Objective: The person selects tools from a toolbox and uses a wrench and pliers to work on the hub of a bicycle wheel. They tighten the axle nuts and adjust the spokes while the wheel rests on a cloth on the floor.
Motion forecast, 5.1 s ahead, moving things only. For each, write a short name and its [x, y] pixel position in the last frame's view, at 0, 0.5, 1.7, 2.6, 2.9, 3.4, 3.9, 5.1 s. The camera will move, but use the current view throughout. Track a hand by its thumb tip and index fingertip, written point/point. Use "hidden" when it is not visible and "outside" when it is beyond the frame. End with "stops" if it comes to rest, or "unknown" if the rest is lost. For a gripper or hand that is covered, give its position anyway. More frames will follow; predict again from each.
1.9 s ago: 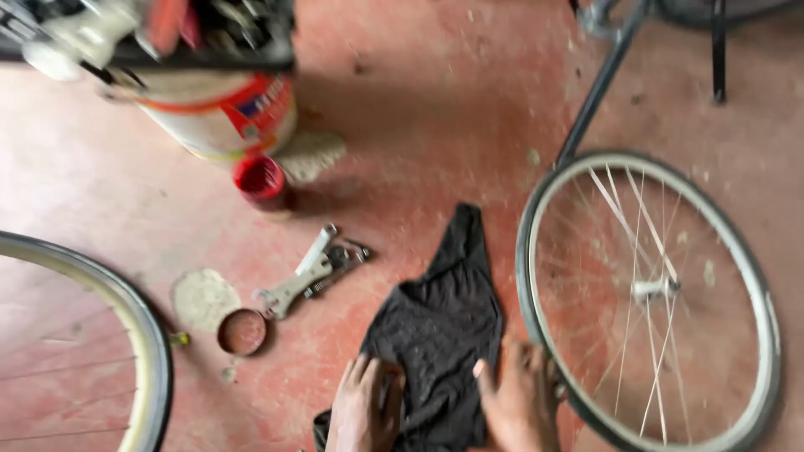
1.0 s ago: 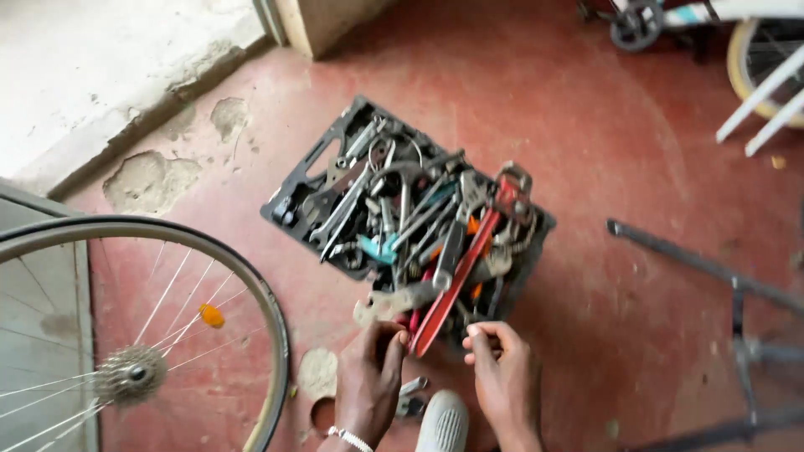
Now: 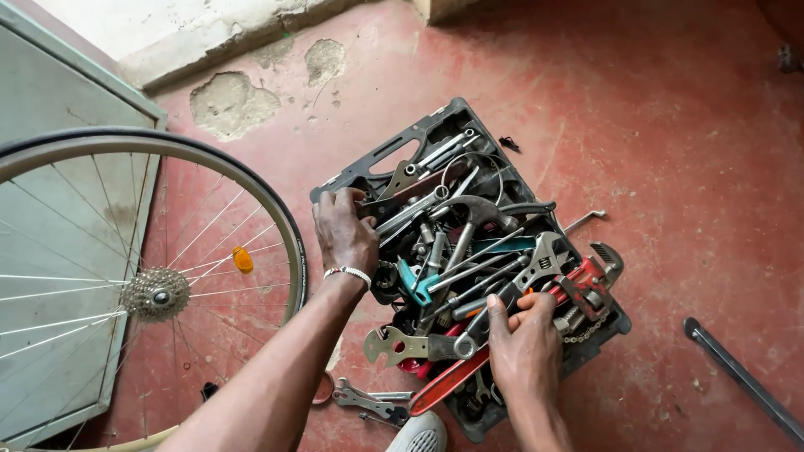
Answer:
black cone wrench with dark red handle: [402, 198] [351, 255] outside outside outside outside outside outside
tarnished combination wrench: hidden hidden hidden hidden hidden [376, 416] outside outside
red pipe wrench: [521, 324] [465, 362] hidden hidden hidden hidden hidden hidden
flat silver multi-size spanner: [364, 401] [364, 401] [364, 401] [382, 408] [377, 391] [372, 415] [368, 439] [368, 439]
left hand: [362, 221]/[361, 200] [295, 238]/[315, 227] outside [365, 403]/[373, 383] [374, 392]/[375, 377] [365, 434]/[349, 414] outside [384, 451]/outside
right hand: [495, 302]/[523, 308] [419, 327]/[457, 252] outside outside outside outside outside outside

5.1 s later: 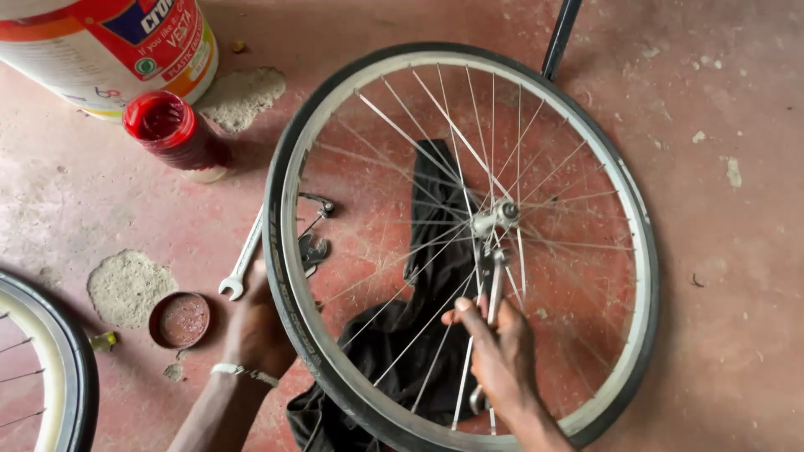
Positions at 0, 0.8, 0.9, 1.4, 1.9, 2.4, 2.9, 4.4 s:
bicycle front wheel with silver rim: [465, 245] [515, 220] [515, 227] [440, 284] [411, 316] stops
black cloth: [408, 320] [401, 266] [400, 269] [400, 283] [403, 306] stops
black cone wrench with dark red handle: [484, 295] [540, 267] [545, 265] [503, 356] [425, 391] [429, 362] [388, 340] [379, 309]
tarnished combination wrench: [490, 320] [550, 308] [553, 306] [513, 395] [436, 418] [441, 398] [480, 343] [463, 297]
left hand: [271, 267]/[289, 267] [419, 292]/[419, 254] [463, 328]/[438, 268] [378, 286]/[403, 289] [176, 306]/[214, 300] [423, 362]/[422, 380] [393, 338]/[391, 331] [390, 314]/[387, 298]
right hand: [465, 305]/[464, 314] [514, 289]/[498, 309] [518, 288]/[513, 298] [470, 403]/[474, 394] [405, 415]/[408, 431] [421, 378]/[427, 409] [474, 313]/[461, 328] [439, 299]/[433, 290]

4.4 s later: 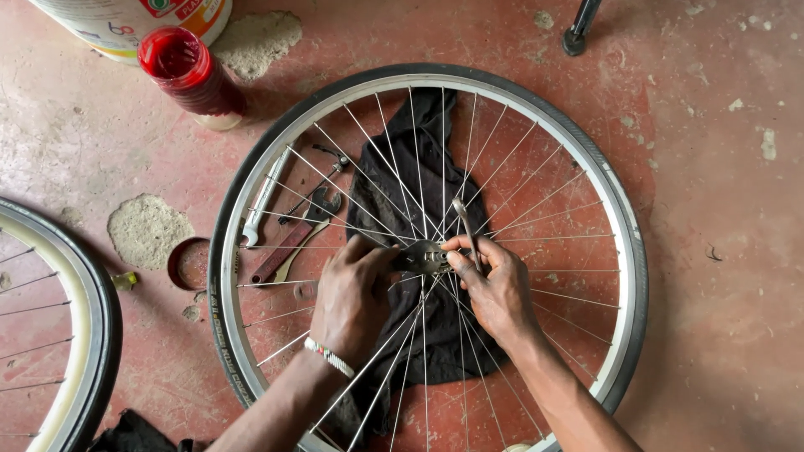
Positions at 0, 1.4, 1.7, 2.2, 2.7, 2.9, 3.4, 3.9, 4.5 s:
bicycle front wheel with silver rim: [427, 264] [427, 264] [427, 264] [427, 264] [427, 264] [427, 264] [427, 264] [434, 262] [423, 244]
black cone wrench with dark red handle: [392, 264] [395, 250] [396, 259] [395, 257] [389, 253] [381, 252] [432, 285] [522, 291] [546, 219]
tarnished combination wrench: [477, 257] [472, 270] [480, 258] [477, 263] [481, 265] [484, 262] [475, 312] [560, 304] [594, 221]
left hand: [403, 270]/[400, 253] [397, 258]/[405, 244] [406, 275]/[407, 251] [409, 261]/[406, 243] [404, 259]/[402, 240] [392, 250]/[395, 247] [427, 285]/[426, 290] [458, 297]/[415, 291] [432, 199]/[417, 220]
right hand: [453, 259]/[447, 249] [444, 257]/[451, 264] [444, 258]/[448, 249] [439, 261]/[442, 251] [450, 261]/[451, 239] [451, 263]/[451, 242] [435, 303]/[435, 307] [532, 291]/[519, 301] [560, 220]/[549, 230]

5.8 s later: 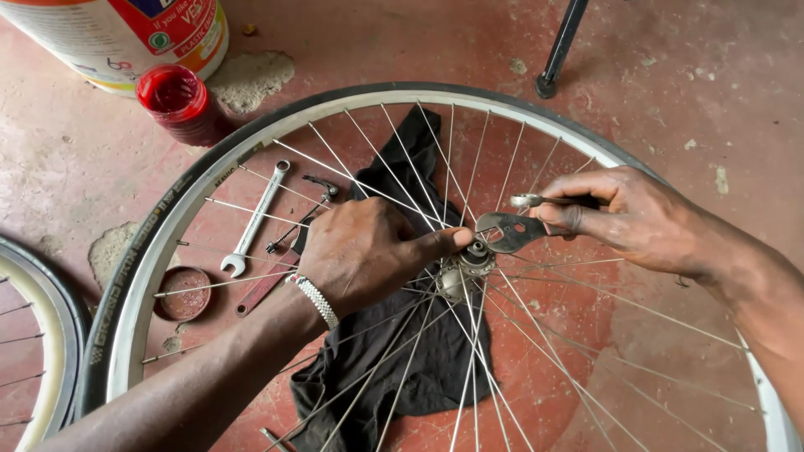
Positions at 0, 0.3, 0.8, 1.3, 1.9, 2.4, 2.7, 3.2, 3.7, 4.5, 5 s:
bicycle front wheel with silver rim: [450, 295] [447, 299] [445, 302] [447, 300] [373, 232] [378, 201] [388, 177] [425, 141] [513, 138] [559, 108] [519, 118]
black cone wrench with dark red handle: [540, 227] [539, 250] [533, 263] [555, 229] [592, 210] [616, 262] [615, 264] [614, 280] [620, 264] [584, 286] [544, 289]
tarnished combination wrench: [590, 203] [589, 236] [579, 256] [591, 237] [602, 230] [603, 276] [602, 268] [619, 279] [616, 279] [610, 279] [575, 284]
left hand: [469, 241]/[403, 280] [461, 237]/[396, 283] [453, 235]/[377, 286] [442, 244]/[398, 286] [447, 254]/[424, 277] [451, 262]/[444, 245] [448, 266]/[438, 241] [449, 237]/[438, 214] [482, 228]/[444, 190] [467, 214]/[455, 203] [462, 234]/[440, 208]
right hand: [542, 222]/[527, 219] [547, 243]/[540, 251] [542, 259]/[547, 285] [528, 268]/[562, 263] [530, 242]/[535, 243] [530, 254]/[534, 227] [512, 259]/[534, 230] [508, 250]/[561, 233] [543, 247]/[565, 229] [522, 234]/[558, 201] [499, 240]/[518, 221]

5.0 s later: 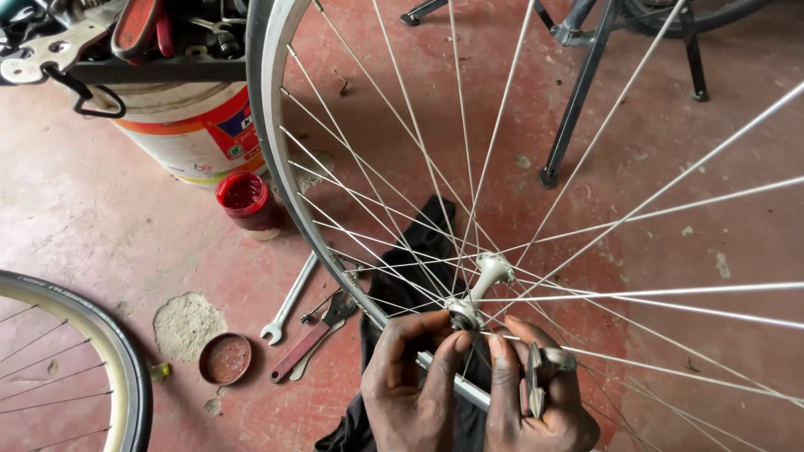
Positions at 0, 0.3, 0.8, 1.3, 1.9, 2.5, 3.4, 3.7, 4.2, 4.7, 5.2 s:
bicycle front wheel with silver rim: [509, 251] [503, 255] [496, 258] [494, 259] [495, 259] [488, 264] [493, 261] [501, 262] [504, 262] [506, 260] [505, 253]
black cone wrench with dark red handle: [534, 392] [519, 403] [507, 409] [498, 412] [494, 415] [473, 419] [520, 385] [529, 381] [537, 374] [541, 365] [545, 334]
tarnished combination wrench: [559, 389] [544, 401] [528, 409] [519, 412] [519, 418] [498, 412] [563, 425] [578, 420] [589, 405] [600, 395] [602, 358]
left hand: [467, 344]/[449, 321] [455, 351]/[441, 331] [445, 358]/[436, 343] [434, 350]/[440, 355] [426, 350]/[442, 359] [397, 339]/[418, 357] [439, 336]/[432, 302] [449, 339]/[439, 306] [457, 332]/[449, 300] [460, 324]/[450, 289] [466, 312]/[457, 280]
right hand: [497, 348]/[512, 332] [491, 359]/[506, 341] [485, 372]/[500, 349] [483, 383]/[487, 347] [475, 381]/[490, 350] [499, 379]/[475, 346] [521, 413]/[531, 392] [544, 420]/[538, 381] [568, 410]/[552, 367] [578, 396]/[553, 357] [575, 373]/[554, 326]

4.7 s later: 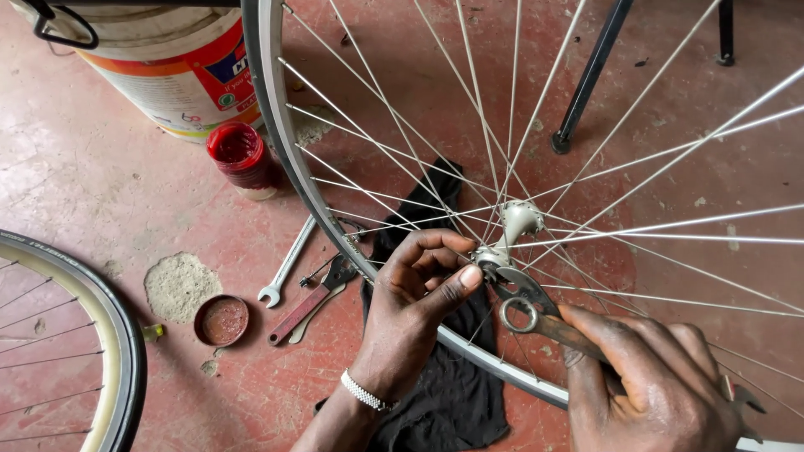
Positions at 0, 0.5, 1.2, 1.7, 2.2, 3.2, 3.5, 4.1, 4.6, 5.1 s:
bicycle front wheel with silver rim: [530, 213] [531, 206] [532, 201] [520, 203] [528, 198] [467, 264] [447, 280] stops
black cone wrench with dark red handle: [559, 326] [566, 295] [553, 304] [543, 308] [538, 291] [478, 313] [453, 312] [440, 298] [437, 294] [437, 303]
tarnished combination wrench: [622, 358] [628, 320] [593, 338] [591, 337] [571, 308] [502, 310] [484, 297] [508, 293] [525, 314] [464, 337]
left hand: [476, 282]/[466, 245] [483, 269]/[473, 235] [479, 264]/[469, 232] [495, 280]/[476, 256] [501, 277]/[485, 266] [454, 298]/[444, 270] [451, 294]/[441, 273] [434, 329]/[432, 316] [425, 319]/[427, 299] [446, 323]/[430, 319]
right hand: [597, 359]/[574, 318] [595, 335]/[576, 286] [558, 338]/[558, 298] [554, 330]/[552, 298] [555, 311]/[541, 273] [483, 291]/[487, 298] [469, 283]/[474, 294] [503, 268]/[491, 282] [560, 341]/[535, 311] [476, 356]/[471, 350]

